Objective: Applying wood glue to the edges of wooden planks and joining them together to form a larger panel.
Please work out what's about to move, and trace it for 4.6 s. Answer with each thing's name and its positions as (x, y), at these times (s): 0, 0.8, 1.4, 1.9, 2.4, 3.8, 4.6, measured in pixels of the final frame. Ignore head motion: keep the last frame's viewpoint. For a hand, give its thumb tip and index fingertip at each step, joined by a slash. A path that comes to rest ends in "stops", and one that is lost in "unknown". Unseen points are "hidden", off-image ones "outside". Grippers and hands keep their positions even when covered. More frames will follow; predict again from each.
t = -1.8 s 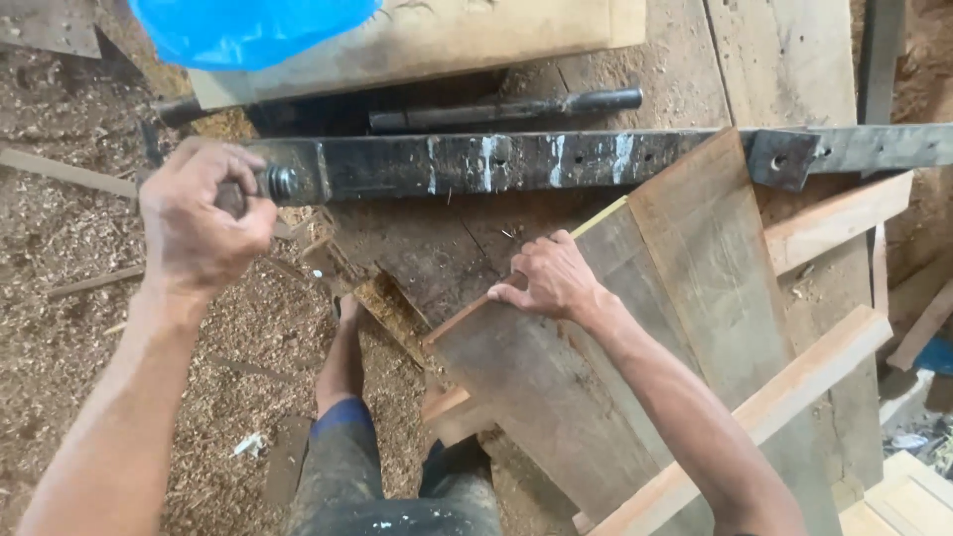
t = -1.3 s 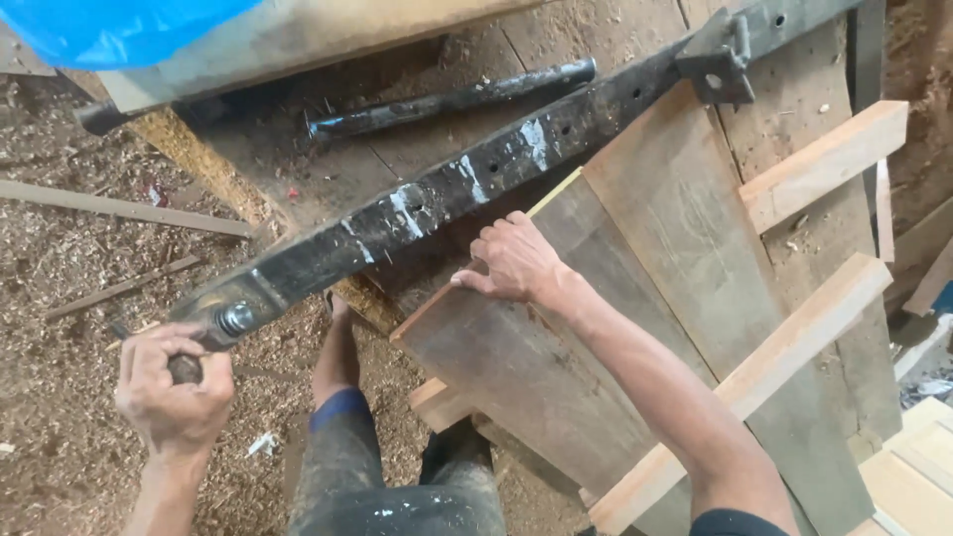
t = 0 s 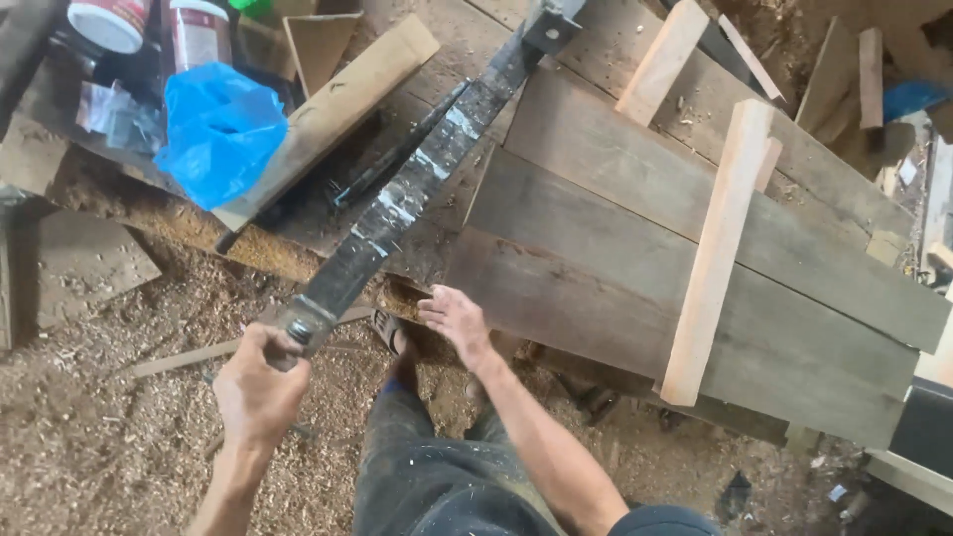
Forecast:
long steel bar clamp: (462, 127) (611, 219) (690, 283) (678, 324) (699, 381) outside (675, 457)
left hand: (297, 363)/(285, 350) (561, 503)/(546, 482) (687, 424)/(640, 386) (685, 360)/(679, 353) (765, 443)/(730, 435) outside (696, 514)/(681, 499)
right hand: (432, 294)/(429, 288) (518, 379)/(498, 386) (655, 521)/(646, 503) outside outside outside (660, 515)/(657, 516)

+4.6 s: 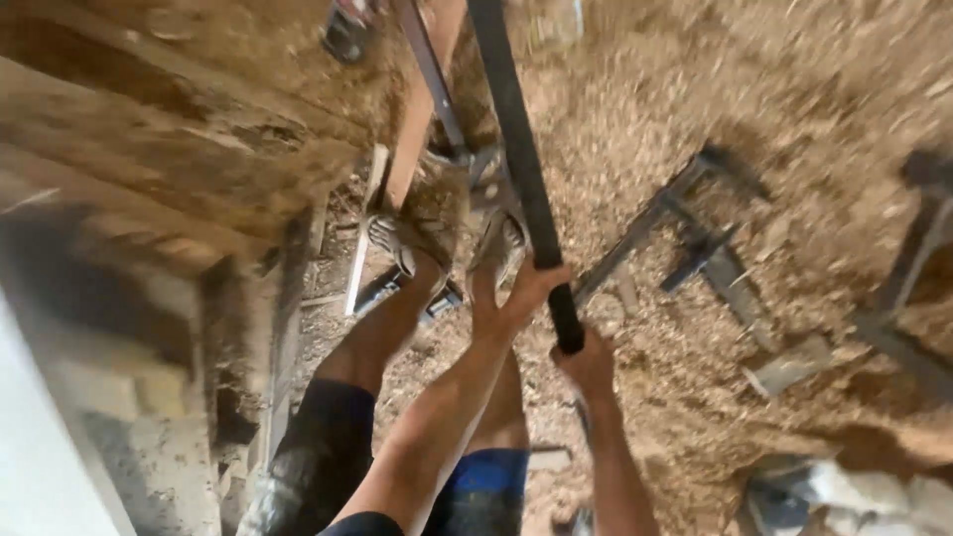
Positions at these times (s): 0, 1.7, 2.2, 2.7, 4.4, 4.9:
long steel bar clamp: (524, 171) (476, 4) stops
yellowish wooden batten: (102, 391) (102, 391) (102, 391) (102, 391) outside outside
right hand: (554, 351)/(571, 334) outside outside outside (48, 408)/(75, 379) (127, 405)/(144, 370)

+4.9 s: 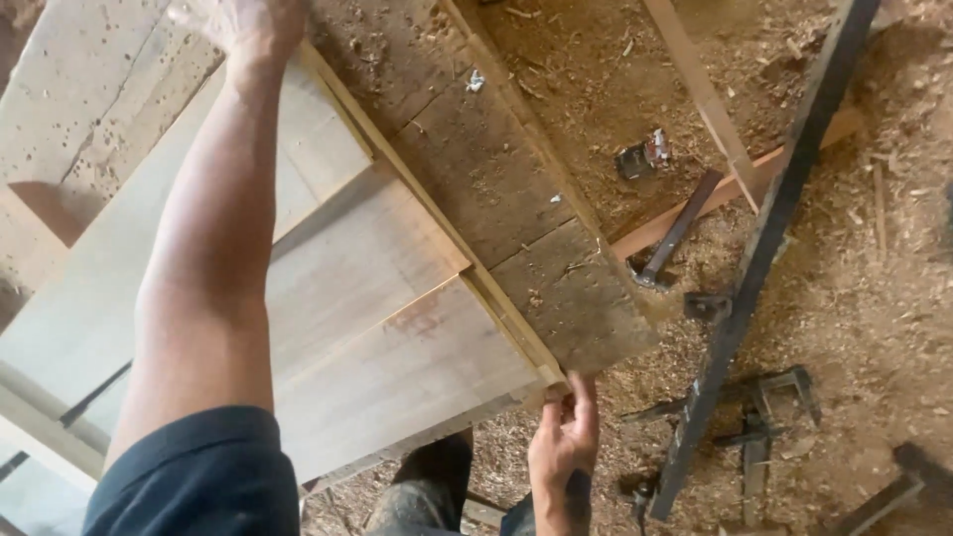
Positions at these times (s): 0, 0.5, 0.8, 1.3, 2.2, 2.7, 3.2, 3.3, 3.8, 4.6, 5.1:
long steel bar clamp: (765, 241) (765, 241) (765, 241) (765, 241) (765, 241) (765, 241) (765, 241) (765, 241) (765, 241) (765, 241) (747, 309)
yellowish wooden batten: (417, 201) (491, 410) (337, 488) stops
right hand: (550, 393)/(569, 376) (489, 427)/(499, 417) (488, 445)/(492, 432) (520, 461)/(518, 456) (561, 484)/(559, 479) (607, 492)/(603, 483) (667, 513)/(662, 501) (667, 508)/(662, 498) (607, 523)/(608, 521) (644, 435)/(649, 435) (690, 367)/(704, 365)

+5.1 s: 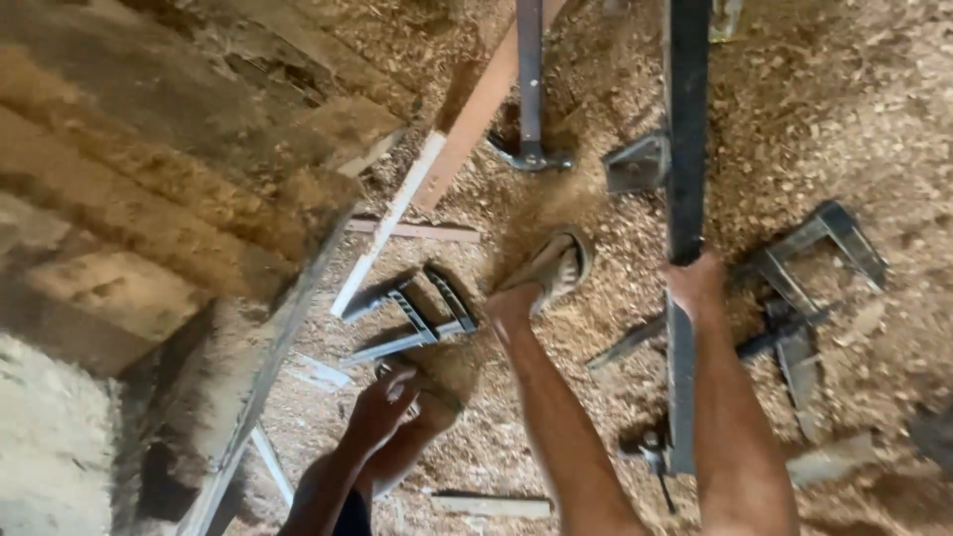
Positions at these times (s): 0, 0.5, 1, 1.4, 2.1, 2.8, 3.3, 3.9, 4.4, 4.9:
long steel bar clamp: (685, 149) (650, 188) (675, 232) hidden hidden hidden hidden hidden outside outside
left hand: (421, 391)/(418, 372) (668, 175)/(616, 160) (714, 503)/(667, 425) unknown
right hand: (652, 270)/(673, 259) (649, 433)/(664, 398) outside unknown

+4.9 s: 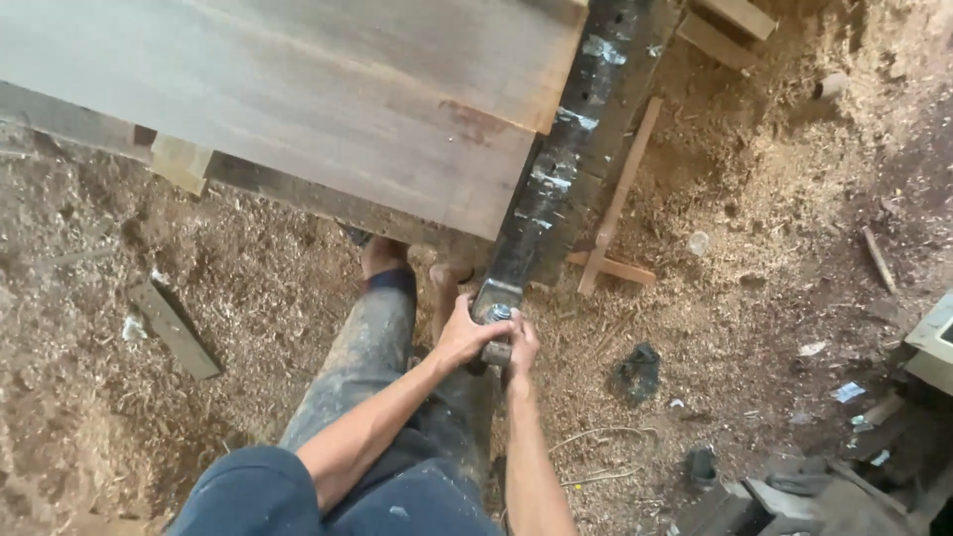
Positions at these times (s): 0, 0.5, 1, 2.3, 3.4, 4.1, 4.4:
long steel bar clamp: (578, 119) outside stops
wooden plank with reddish stain: (209, 92) (209, 92) (248, 145) (207, 188) stops
grey wooden plank with orange end: (402, 45) (402, 45) (402, 45) outside outside (363, 1) (357, 11)
left hand: (517, 332)/(478, 300) (321, 180)/(325, 191) (370, 216)/(370, 229) (376, 54)/(378, 82) (449, 22)/outside unknown
right hand: (508, 320)/(506, 324) (466, 226)/(509, 216) (522, 279)/(549, 269) (547, 33)/(582, 41) (640, 110)/(652, 124) (625, 140)/(625, 154) (625, 137)/(632, 166)

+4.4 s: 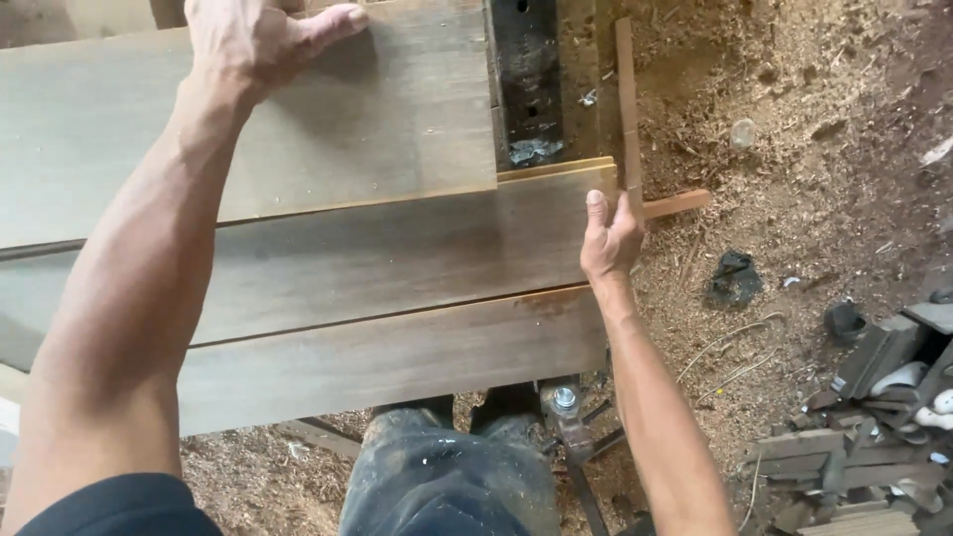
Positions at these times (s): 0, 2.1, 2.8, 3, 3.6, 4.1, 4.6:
grey wooden plank with orange end: (283, 275) (168, 299) stops
wide grey-brown wooden plank: (283, 127) (202, 154) (93, 155) stops
long pale wooden beam: (9, 409) (9, 409) (9, 409) outside (291, 275) (350, 346) (192, 23)
left hand: (363, 12)/(289, 36) (111, 129)/(30, 51) (110, 284)/outside (80, 356)/outside (246, 518)/(190, 473) (233, 403)/(241, 369) (139, 63)/outside
right hand: (597, 195)/(620, 191) (605, 66)/(604, 93) (668, 195)/(654, 202) (685, 332)/(680, 338) outside/(396, 425) (291, 385)/(323, 335) (444, 435)/(457, 425)

